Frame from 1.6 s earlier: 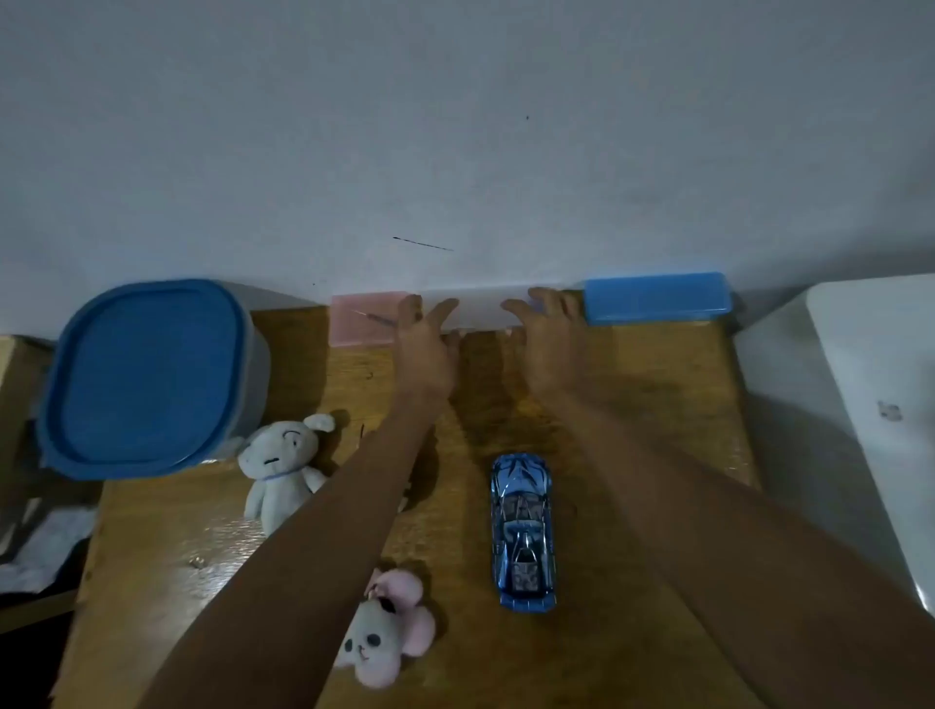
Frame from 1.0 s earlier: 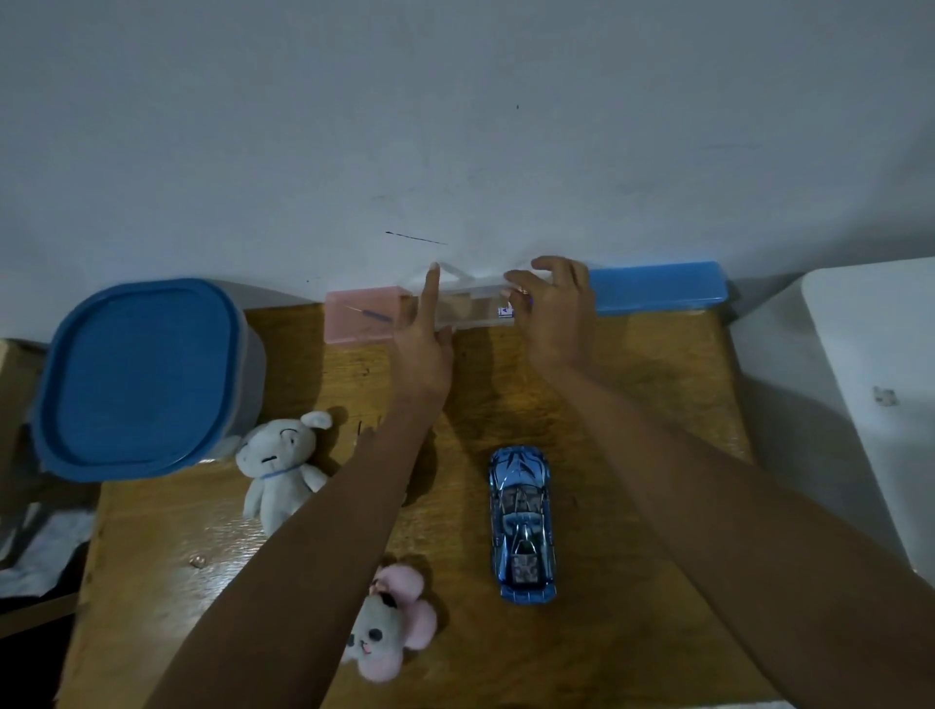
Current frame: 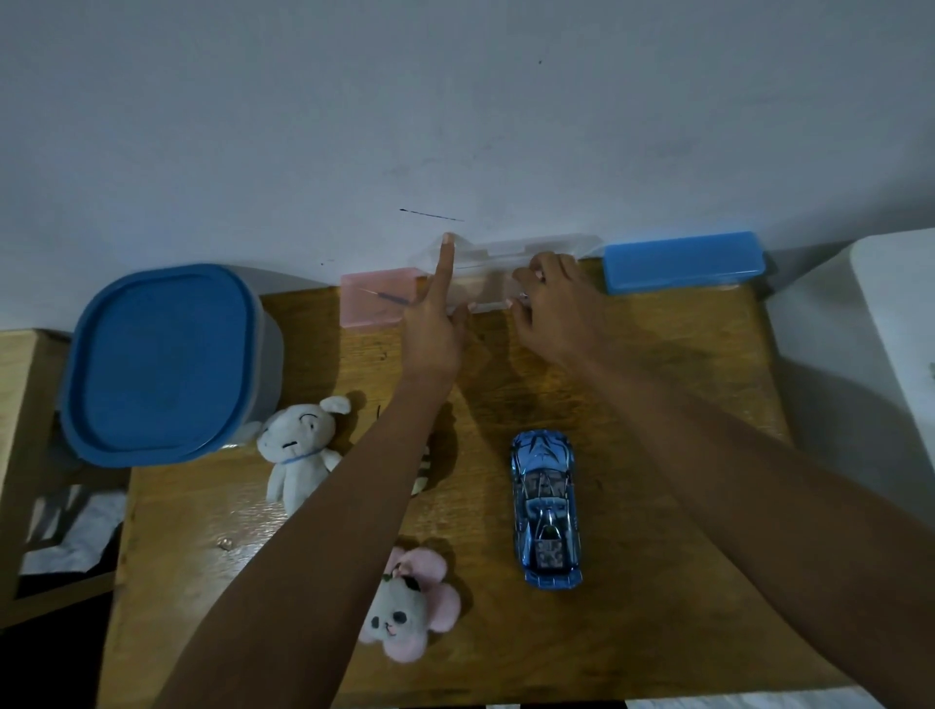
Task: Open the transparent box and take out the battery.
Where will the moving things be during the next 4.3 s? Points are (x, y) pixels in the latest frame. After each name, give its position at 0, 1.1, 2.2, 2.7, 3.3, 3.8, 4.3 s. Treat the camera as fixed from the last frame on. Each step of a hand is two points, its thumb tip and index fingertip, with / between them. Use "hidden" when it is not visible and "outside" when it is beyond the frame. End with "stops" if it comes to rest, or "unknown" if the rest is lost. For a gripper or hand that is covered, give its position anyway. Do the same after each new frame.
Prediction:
left hand: (462, 306)/(441, 235) (461, 306)/(439, 237) (463, 305)/(440, 237) (457, 307)/(440, 240) (471, 304)/(455, 275) (465, 302)/(455, 277) (341, 311)/(340, 286)
right hand: (514, 299)/(525, 277) (502, 309)/(515, 286) (514, 332)/(529, 324) (519, 306)/(524, 291) (548, 299)/(549, 286) (541, 290)/(547, 272) (393, 341)/(375, 305)

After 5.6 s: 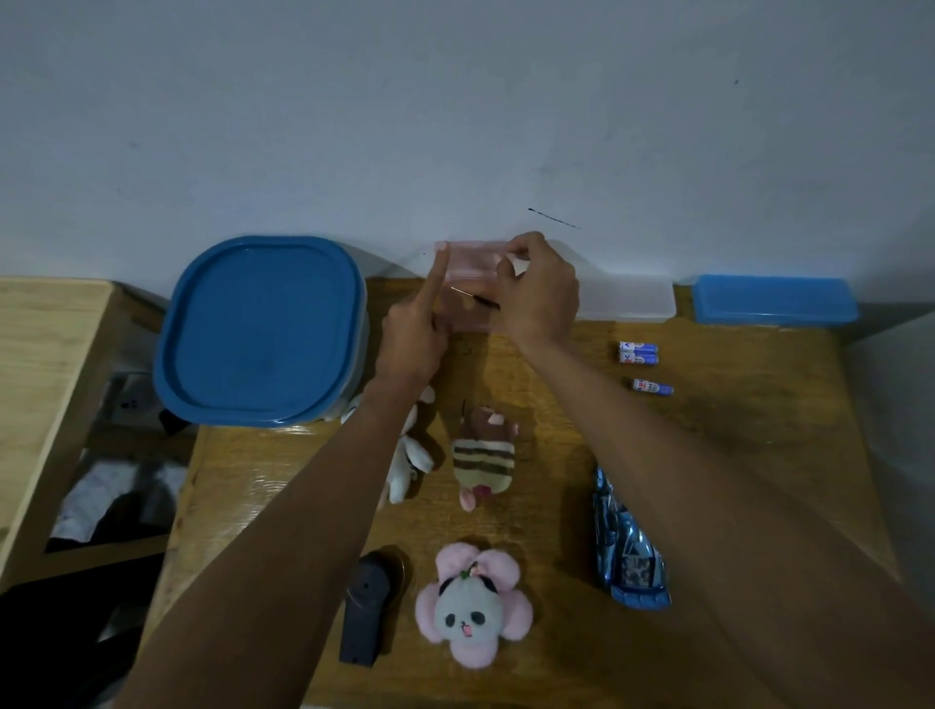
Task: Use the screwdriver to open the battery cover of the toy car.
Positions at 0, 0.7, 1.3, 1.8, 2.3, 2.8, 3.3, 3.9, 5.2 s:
blue toy car: (625, 544) (625, 544) (625, 544) (625, 544) (625, 544) (625, 544) (641, 496) (680, 476) (711, 539)
small black screwdriver: (476, 298) (476, 305) (514, 258) (497, 309) (544, 308) (705, 431) (755, 531) (812, 499) (835, 492)
left hand: (439, 312)/(433, 242) (446, 308)/(433, 243) (451, 294)/(431, 242) (441, 321)/(449, 294) (489, 330)/(487, 300) (656, 503)/(653, 455) (678, 559)/(657, 464) (712, 512)/(721, 442) (736, 536)/(723, 452)
right hand: (505, 257)/(511, 249) (492, 306)/(490, 297) (521, 278)/(517, 249) (511, 313)/(505, 304) (558, 316)/(550, 305) (710, 444)/(701, 430) (769, 552)/(762, 536) (826, 520)/(817, 502) (888, 495)/(917, 487)

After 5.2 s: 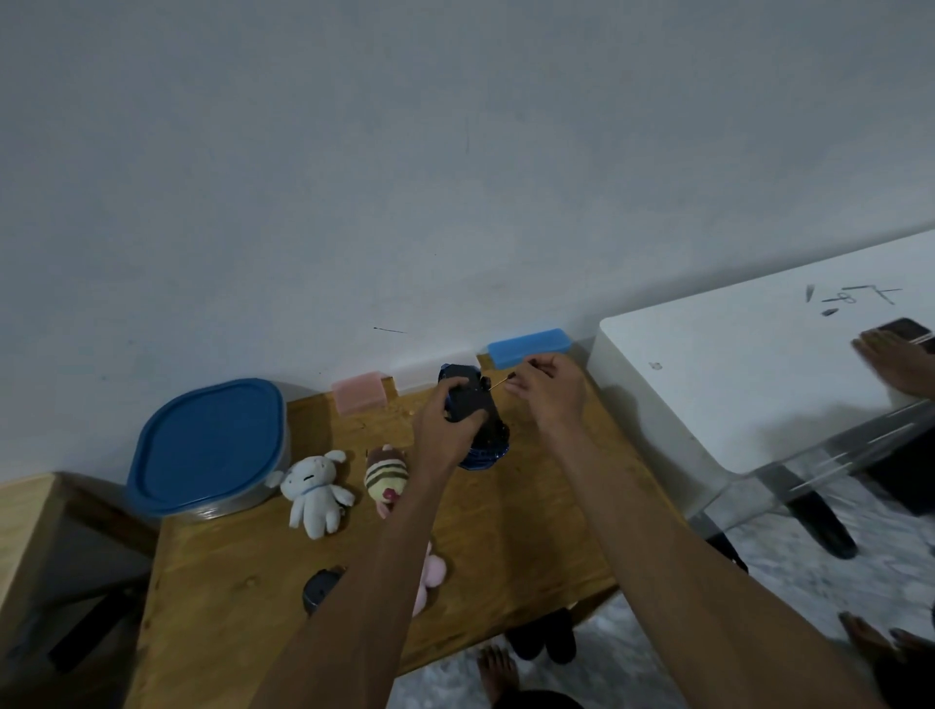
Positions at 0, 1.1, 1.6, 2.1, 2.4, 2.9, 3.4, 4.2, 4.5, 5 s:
blue toy car: (473, 415) (485, 414) (481, 416) (479, 416) (480, 413) (477, 414) (474, 412) (469, 409) (465, 418) (468, 433)
small black screwdriver: (510, 379) (505, 360) (495, 359) (490, 354) (486, 351) (479, 354) (482, 350) (478, 350) (512, 350) (527, 452)
black battery cover: (473, 412) (485, 410) (481, 410) (479, 410) (478, 407) (475, 407) (473, 406) (467, 403) (465, 412) (468, 430)
left hand: (486, 413)/(469, 382) (488, 416)/(473, 385) (487, 420)/(470, 389) (495, 425)/(469, 390) (494, 420)/(468, 386) (491, 421)/(465, 389) (488, 418)/(461, 386) (480, 419)/(458, 386) (475, 435)/(458, 399) (476, 449)/(457, 420)
right hand: (521, 370)/(526, 362) (502, 364)/(508, 346) (495, 362)/(497, 346) (493, 354)/(495, 334) (486, 352)/(490, 340) (484, 356)/(483, 336) (485, 349)/(487, 326) (485, 347)/(491, 324) (517, 361)/(518, 347) (529, 462)/(526, 455)

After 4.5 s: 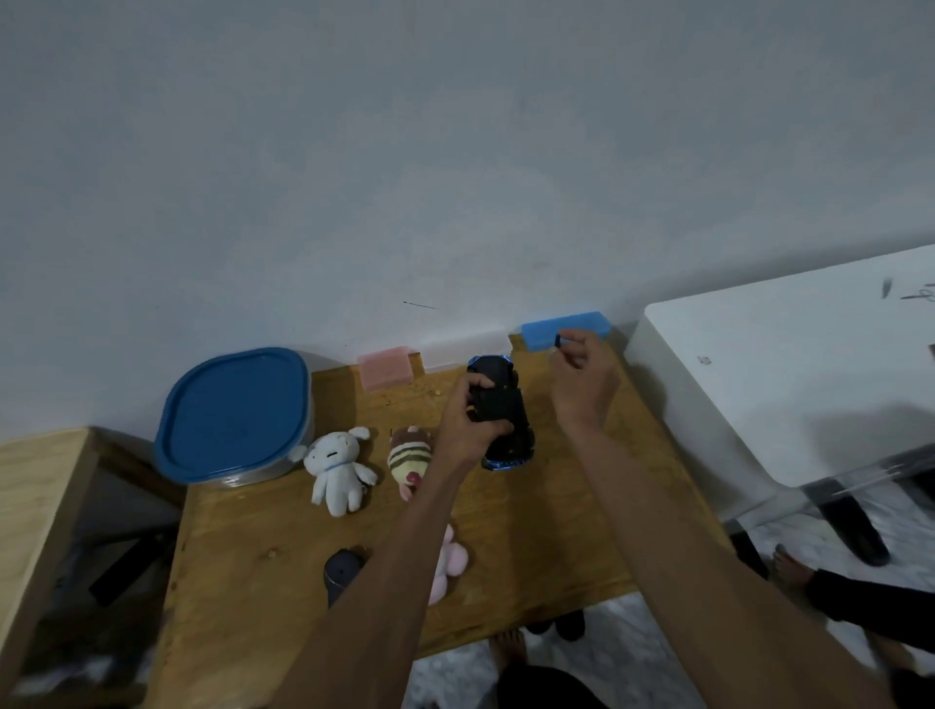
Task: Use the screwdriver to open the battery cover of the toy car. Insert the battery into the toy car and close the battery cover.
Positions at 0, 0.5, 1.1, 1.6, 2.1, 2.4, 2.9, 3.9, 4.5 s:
blue toy car: (500, 411) (499, 425) (495, 430) (481, 438) (483, 445) (484, 443) (483, 433) (481, 429) (480, 422)
small black screwdriver: (558, 344) (559, 443) hidden hidden hidden hidden hidden (575, 467) (575, 467)
black battery cover: (500, 405) (498, 424) (494, 427) (483, 434) (535, 447) (534, 473) stops
blue-and-white battery: hidden hidden hidden hidden (481, 442) (483, 443) (483, 431) (484, 427) (486, 418)
left hand: (508, 429)/(492, 389) (507, 441)/(488, 408) (505, 444)/(488, 408) (494, 458)/(478, 414) (493, 467)/(476, 413) (491, 467)/(476, 414) (492, 457)/(475, 405) (501, 467)/(473, 400) (503, 466)/(476, 391)
right hand: (559, 352)/(562, 337) (559, 454)/(557, 446) (516, 402)/(514, 392) (489, 418)/(487, 409) (537, 431)/(535, 427) (542, 455)/(537, 453) (510, 410)/(513, 412) (487, 404)/(494, 410) (486, 420)/(480, 411)

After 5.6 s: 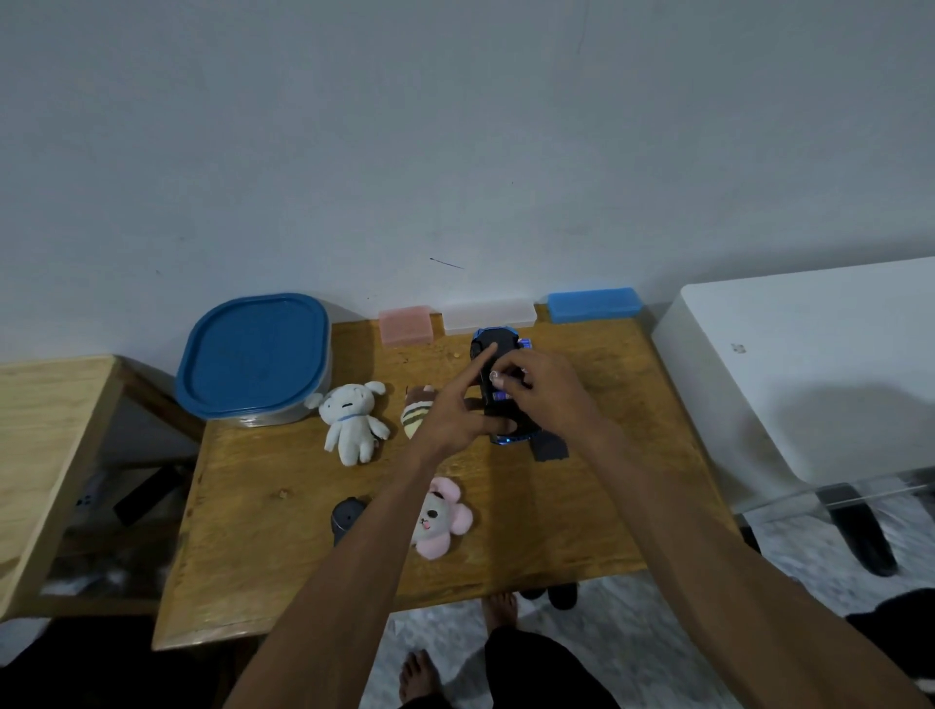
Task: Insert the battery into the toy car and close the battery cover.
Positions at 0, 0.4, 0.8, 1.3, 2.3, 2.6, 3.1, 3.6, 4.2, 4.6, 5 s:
blue toy car: (503, 386) (501, 383) (494, 380) (495, 378) (507, 405) (503, 407) (498, 384) stops
blue-and-white battery: (501, 395) (503, 390) (499, 389) (502, 385) (591, 389) (597, 376) (628, 328) (617, 326) (623, 306) (609, 307) (596, 308)
left hand: (510, 431)/(497, 353) (502, 430)/(488, 350) (506, 430)/(487, 350) (506, 424)/(489, 343) (507, 443)/(501, 376) (504, 442)/(499, 378) (583, 322)/(564, 297) (582, 323)/(572, 292) (569, 321)/(559, 280) stops
right hand: (496, 377)/(494, 371) (533, 347)/(532, 379) (511, 381)/(516, 382) (511, 373)/(521, 379) (578, 374)/(570, 393) (584, 363)/(570, 378) (609, 312)/(617, 306) (603, 318)/(610, 296) (607, 294)/(613, 280) (597, 282)/(610, 295) (581, 292)/(592, 299)

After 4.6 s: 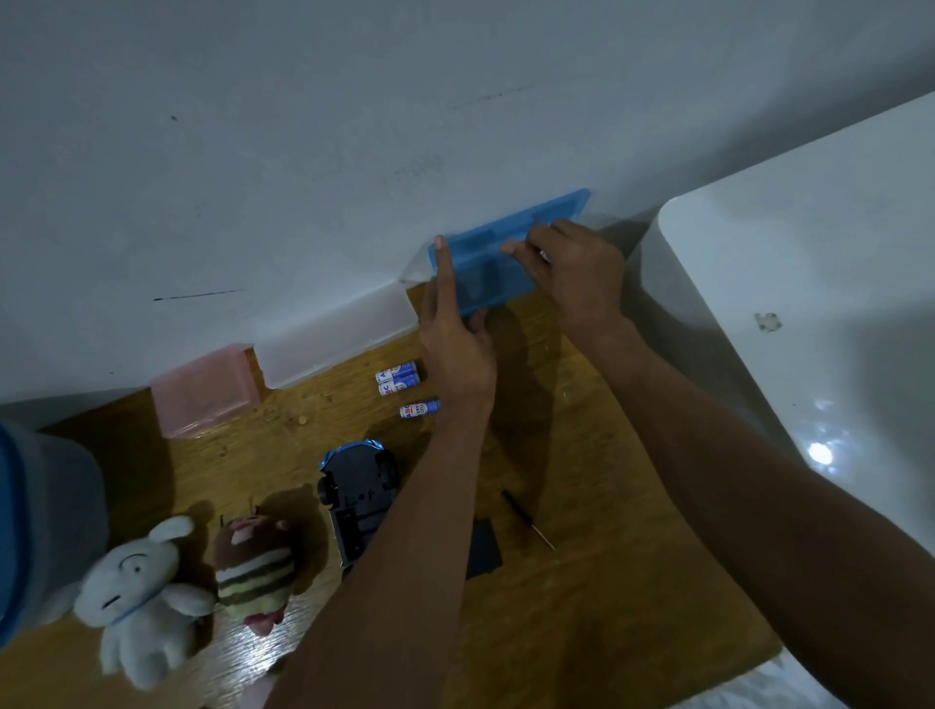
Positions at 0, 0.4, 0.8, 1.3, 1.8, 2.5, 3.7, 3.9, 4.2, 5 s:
long blue plastic box: (504, 251) (504, 251) (503, 249) (501, 249) (510, 265) (515, 264) (504, 285) stops
blue toy car: (359, 498) (359, 498) (359, 498) (359, 498) (359, 498) (359, 498) (377, 520) (378, 520) (373, 519) (302, 546)
bunch of blue-and-white batteries: (402, 386) (402, 386) (402, 386) (402, 386) (402, 386) (402, 386) hidden hidden hidden (342, 483)
blue-and-white battery: (536, 280) (515, 283) (494, 285) (500, 285) hidden hidden hidden hidden hidden hidden
left hand: (476, 314)/(429, 246) (472, 312)/(427, 246) (465, 311)/(425, 243) (468, 311)/(425, 245) (474, 315)/(453, 270) (484, 306)/(464, 274) (410, 591)/(348, 480) (407, 592)/(349, 478) (416, 589)/(349, 468) (346, 625)/(258, 495)
right hand: (506, 237)/(536, 250) (486, 251)/(511, 253) (486, 244)/(512, 259) (494, 246)/(510, 238) (526, 287)/(525, 270) (535, 270)/(552, 246) (406, 455)/(413, 418) (415, 440)/(410, 407) (398, 430)/(429, 438) (305, 502)/(320, 486)

